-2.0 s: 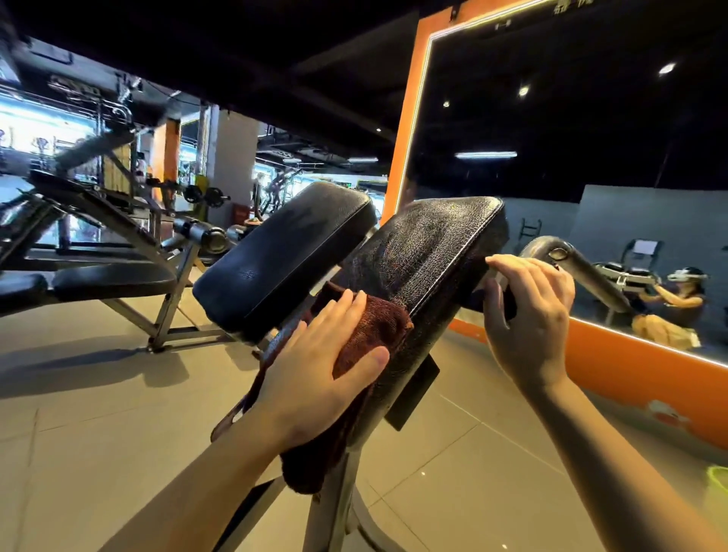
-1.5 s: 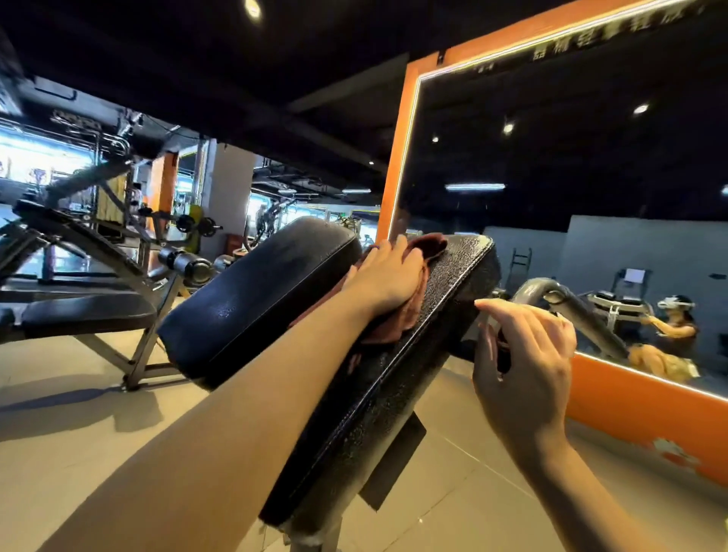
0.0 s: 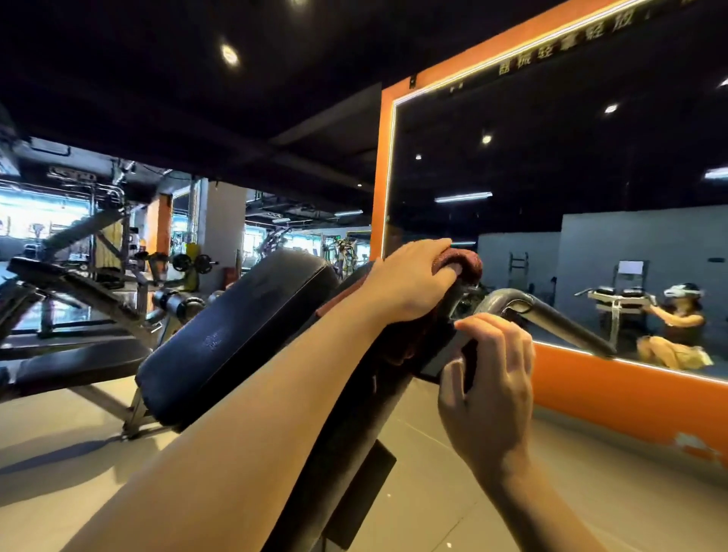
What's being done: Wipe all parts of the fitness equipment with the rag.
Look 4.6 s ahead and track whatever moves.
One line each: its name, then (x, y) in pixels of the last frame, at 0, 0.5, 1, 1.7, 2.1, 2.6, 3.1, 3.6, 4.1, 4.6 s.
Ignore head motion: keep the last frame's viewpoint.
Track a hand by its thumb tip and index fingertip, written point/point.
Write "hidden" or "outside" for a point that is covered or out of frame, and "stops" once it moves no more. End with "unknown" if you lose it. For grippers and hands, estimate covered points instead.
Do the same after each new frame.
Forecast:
dark reddish-brown rag: (421, 290) (370, 350) (293, 478) (410, 309) (345, 402) (394, 304) (339, 390) (335, 398) (349, 323) (326, 406)
left hand: (458, 264)/(452, 241) (410, 362)/(430, 314) (337, 516)/(367, 437) (434, 315)/(456, 267) (387, 454)/(414, 387) (448, 302)/(463, 252) (381, 424)/(398, 361) (373, 357)/(380, 298) (376, 281)/(375, 266) (372, 353)/(381, 301)
right hand: (452, 351)/(457, 322) (450, 352)/(461, 329) (451, 355)/(461, 326) (449, 352)/(466, 324) (459, 367)/(476, 340) (481, 350)/(479, 326) (465, 364)/(476, 337) (433, 357)/(451, 330) (438, 349)/(450, 330) (431, 351)/(443, 330)

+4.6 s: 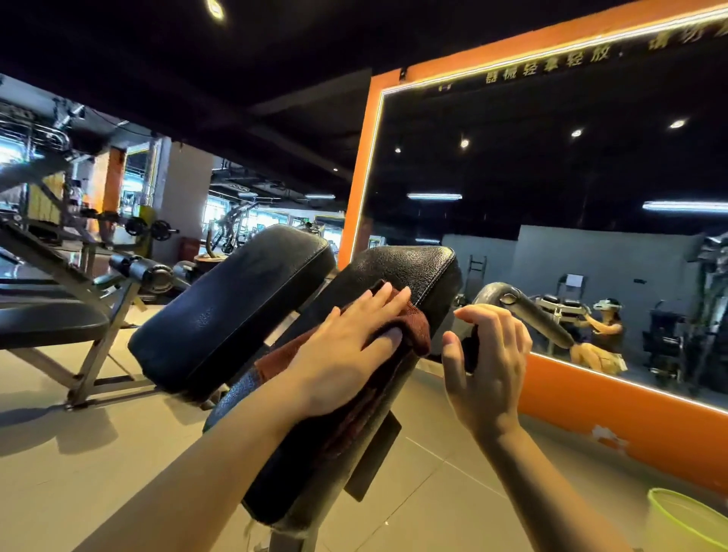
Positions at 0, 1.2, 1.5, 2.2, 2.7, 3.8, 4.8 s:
dark reddish-brown rag: (358, 370) (351, 409) (378, 347) (288, 522) (355, 436) outside (358, 541)
left hand: (401, 327)/(413, 283) (382, 416)/(401, 373) (406, 382)/(412, 352) (322, 550)/(337, 501) (363, 458)/(377, 414) outside outside
right hand: (448, 330)/(458, 313) (462, 345)/(457, 320) (497, 342)/(483, 316) (459, 545)/(440, 494) outside/(395, 526) outside (344, 504)/(336, 493)

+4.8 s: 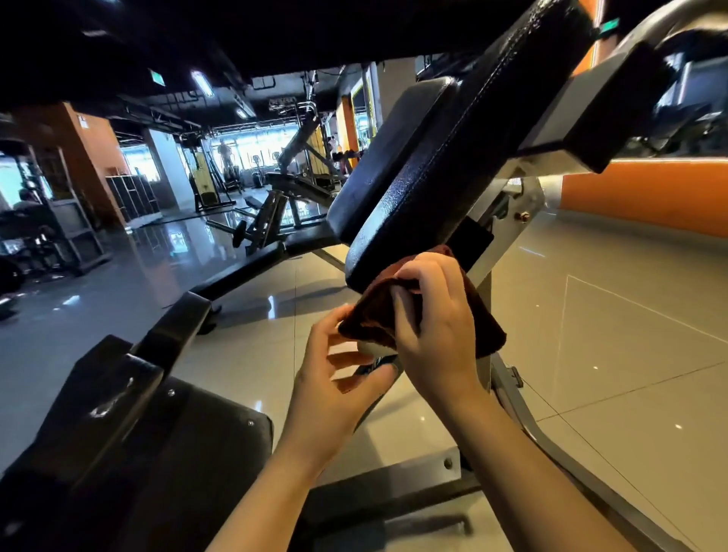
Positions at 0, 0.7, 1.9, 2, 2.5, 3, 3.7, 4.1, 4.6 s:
dark reddish-brown rag: (415, 310) (475, 390) (503, 273) (514, 258) (493, 334) (473, 334) (487, 305) (490, 285) (480, 381)
left hand: (397, 365)/(364, 308) (455, 371)/(466, 367) (436, 313)/(436, 276) (439, 312)/(436, 276) (429, 313)/(437, 275) (427, 318)/(435, 278) (425, 315)/(434, 278) (434, 306)/(438, 279) (428, 311)/(434, 276)
right hand: (397, 281)/(396, 276) (487, 367)/(483, 360) (476, 268)/(495, 238) (485, 247)/(504, 217) (465, 335)/(481, 302) (472, 332)/(491, 309) (492, 310)/(487, 298) (496, 288)/(504, 271) (468, 391)/(475, 359)

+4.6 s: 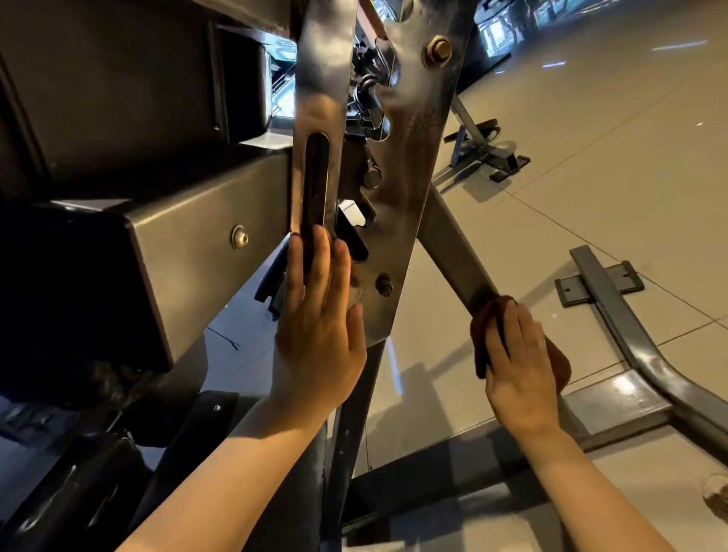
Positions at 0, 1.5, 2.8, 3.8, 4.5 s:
dark reddish-brown rag: (512, 344) (516, 347) (528, 376) (511, 343) (535, 384)
left hand: (350, 294)/(333, 240) (420, 344)/(414, 280) (410, 347)/(404, 288) (407, 346)/(389, 281) (478, 421)/(492, 387)
right hand: (500, 358)/(492, 316) (484, 323)/(528, 283) (510, 363)/(544, 338) (506, 330)/(523, 301) (544, 370)/(543, 345)

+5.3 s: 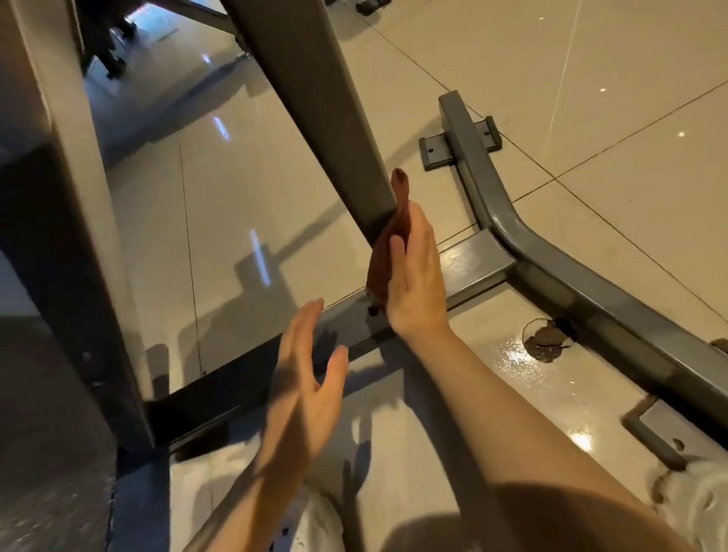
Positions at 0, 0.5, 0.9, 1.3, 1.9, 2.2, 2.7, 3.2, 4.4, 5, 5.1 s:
dark reddish-brown rag: (389, 248) (436, 293) (368, 322) (320, 340) (356, 333) (361, 328) (365, 325) (323, 346) (284, 363) (227, 401) (225, 402)
left hand: (344, 339)/(322, 290) (395, 328)/(374, 280) (379, 365)/(371, 334) (280, 407)/(285, 403) (354, 365)/(349, 328) (384, 339)/(350, 317) (374, 345)/(351, 305) (344, 361)/(312, 327) (296, 380)/(277, 335) (220, 433)/(213, 391) (223, 425)/(213, 388)
right hand: (396, 228)/(399, 198) (436, 287)/(421, 277) (375, 316)/(358, 303) (278, 373)/(273, 348) (399, 336)/(387, 330) (435, 369)/(432, 348) (395, 342)/(415, 291) (408, 374)/(418, 329) (350, 409)/(343, 358) (312, 419)/(300, 367) (312, 423)/(296, 372)

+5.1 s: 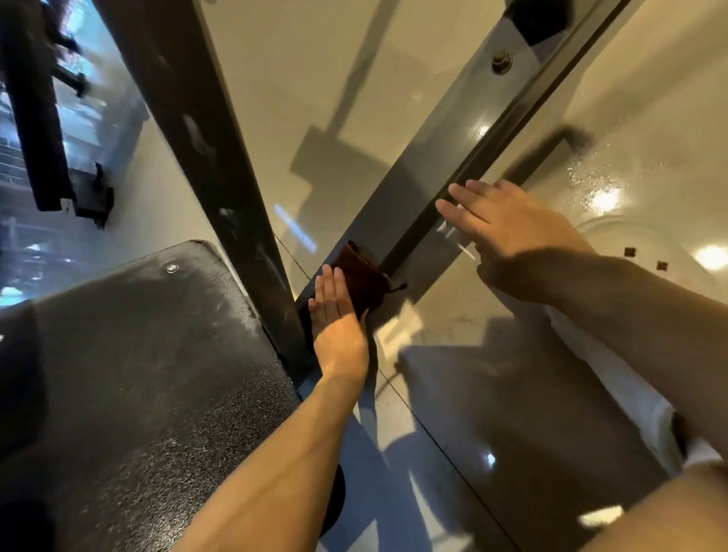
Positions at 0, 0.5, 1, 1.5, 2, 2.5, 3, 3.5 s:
dark reddish-brown rag: (355, 285) (452, 151) (414, 206) (469, 123) (503, 82) outside hidden hidden
left hand: (363, 309)/(336, 273) (475, 167)/(446, 111) (434, 225)/(400, 179) (500, 140)/(459, 101) (547, 54)/(536, 38) outside unknown
right hand: (479, 240)/(436, 184) (520, 202)/(508, 133) (570, 150)/(525, 78) (576, 84)/(529, 46) (657, 18)/outside outside unknown

